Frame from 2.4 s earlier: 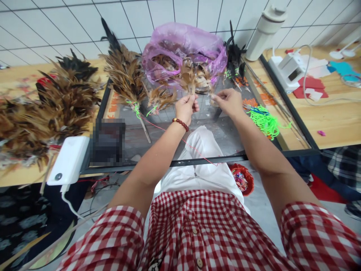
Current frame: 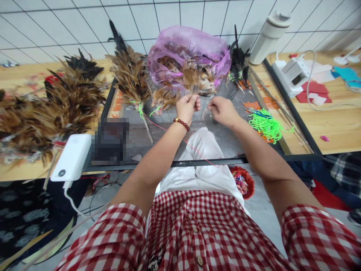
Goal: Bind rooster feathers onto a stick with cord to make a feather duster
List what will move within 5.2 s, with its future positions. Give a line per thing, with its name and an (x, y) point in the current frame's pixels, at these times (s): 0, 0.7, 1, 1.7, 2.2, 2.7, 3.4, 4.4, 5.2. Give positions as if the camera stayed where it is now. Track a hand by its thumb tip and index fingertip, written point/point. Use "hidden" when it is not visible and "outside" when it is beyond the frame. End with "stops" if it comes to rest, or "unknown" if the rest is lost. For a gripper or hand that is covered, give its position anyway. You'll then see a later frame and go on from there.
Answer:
small bunch of brown feathers: (192, 80) (204, 84) (205, 84) (219, 90) (199, 81) (192, 82) (188, 82) (192, 81) (198, 81)
left hand: (199, 93)/(199, 97) (212, 100)/(209, 105) (214, 100)/(209, 107) (215, 106)/(214, 111) (204, 94)/(204, 99) (198, 93)/(199, 95) (195, 94)/(197, 96) (200, 91)/(199, 96) (203, 93)/(202, 99)
right hand: (205, 109)/(207, 110) (204, 98)/(212, 98) (206, 95)/(210, 100) (207, 101)/(214, 107) (214, 98)/(218, 96) (214, 97)/(218, 98) (207, 92)/(211, 94) (209, 94)/(213, 90) (208, 94)/(209, 89)

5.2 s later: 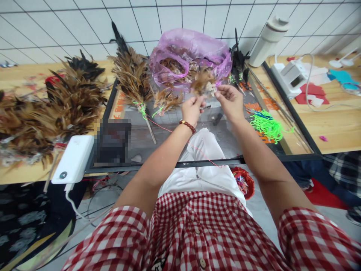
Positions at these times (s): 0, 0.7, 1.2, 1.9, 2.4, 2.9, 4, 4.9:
small bunch of brown feathers: (201, 83) (198, 82) (197, 81) (197, 82) (197, 82) (204, 86) (216, 90) (219, 95)
left hand: (205, 94)/(204, 100) (206, 96)/(205, 101) (205, 93)/(205, 98) (206, 94)/(204, 99) (204, 96)/(203, 100) (210, 101)/(208, 106) (220, 106)/(218, 111) (215, 107)/(213, 112)
right hand: (210, 96)/(211, 90) (211, 100)/(207, 101) (203, 104)/(206, 104) (212, 102)/(211, 102) (212, 114)/(211, 114) (212, 104)/(212, 105) (208, 100)/(218, 106) (208, 105)/(214, 103)

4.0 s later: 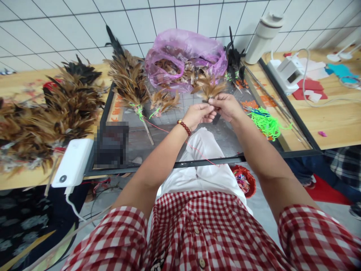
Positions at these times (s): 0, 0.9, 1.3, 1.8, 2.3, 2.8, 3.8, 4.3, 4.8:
small bunch of brown feathers: (211, 89) (215, 94) (218, 94) (203, 84) (195, 82) (197, 84) (187, 81) (193, 82) (206, 86)
left hand: (216, 105)/(214, 110) (212, 106)/(209, 112) (215, 106)/(215, 111) (205, 101)/(206, 103) (202, 96)/(202, 99) (202, 100)/(203, 101) (195, 93)/(195, 96) (198, 96)/(199, 97) (204, 101)/(206, 105)
right hand: (203, 99)/(214, 105) (203, 104)/(210, 102) (205, 102)/(211, 101) (204, 106)/(207, 87) (220, 112)/(226, 110) (199, 99)/(205, 102) (210, 88)/(206, 85) (206, 96)/(213, 99) (202, 95)/(208, 98)

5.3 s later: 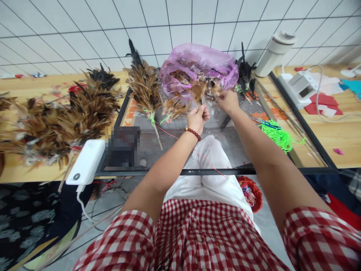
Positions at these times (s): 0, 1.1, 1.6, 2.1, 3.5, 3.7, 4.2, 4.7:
small bunch of brown feathers: (199, 92) (210, 94) (216, 99) (213, 98) (214, 96) (216, 97) (224, 103) (227, 104)
left hand: (203, 106)/(205, 107) (213, 107)/(214, 111) (214, 110)/(215, 114) (211, 111)/(211, 112) (213, 109)/(215, 113) (215, 110)/(217, 115) (223, 118)/(223, 122) (223, 114)/(222, 119)
right hand: (217, 100)/(219, 100) (215, 110)/(223, 113) (213, 109)/(222, 115) (213, 115)/(218, 111) (219, 107)/(225, 110) (213, 112)/(219, 112) (226, 119)/(222, 119) (216, 113)/(223, 113)

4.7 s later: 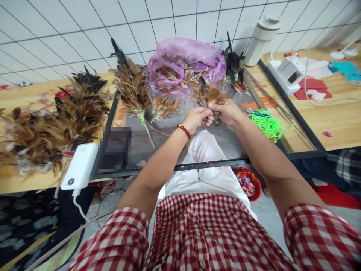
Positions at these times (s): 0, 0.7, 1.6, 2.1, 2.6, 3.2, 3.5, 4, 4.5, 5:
small bunch of brown feathers: (214, 96) (186, 84) (202, 90) (183, 86) (188, 87) (192, 87) (200, 91) (190, 87) (191, 88) (207, 93)
left hand: (212, 107)/(210, 113) (195, 94)/(195, 101) (205, 101)/(204, 107) (193, 95)/(194, 101) (195, 100)/(197, 103) (200, 99)/(200, 104) (205, 104)/(206, 107) (198, 96)/(199, 101) (198, 96)/(199, 101) (209, 107)/(207, 112)
right hand: (203, 107)/(212, 106) (208, 103)/(209, 106) (204, 99)/(208, 104) (217, 105)/(219, 106) (209, 101)/(211, 103) (218, 92)/(224, 95) (203, 101)/(212, 103) (210, 106)/(212, 106) (207, 101)/(218, 103) (204, 106)/(214, 107)

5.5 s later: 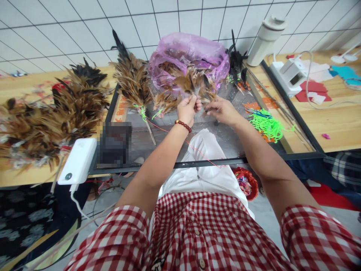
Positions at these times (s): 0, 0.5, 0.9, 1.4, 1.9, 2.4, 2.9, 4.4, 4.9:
small bunch of brown feathers: (190, 84) (196, 87) (203, 88) (208, 90) (214, 91) (202, 84) (220, 92) (193, 82) (191, 82)
left hand: (198, 90)/(198, 96) (202, 97)/(203, 101) (206, 102)/(206, 105) (213, 102)/(210, 109) (212, 105)/(213, 108) (208, 100)/(208, 103) (218, 108)/(215, 114) (198, 94)/(199, 100) (197, 96)/(198, 101)
right hand: (208, 114)/(206, 112) (208, 94)/(214, 98) (205, 96)/(212, 99) (209, 101)/(211, 108) (207, 101)/(210, 104) (203, 106)/(213, 81) (211, 102)/(223, 105) (219, 112)/(218, 115) (209, 102)/(214, 104)

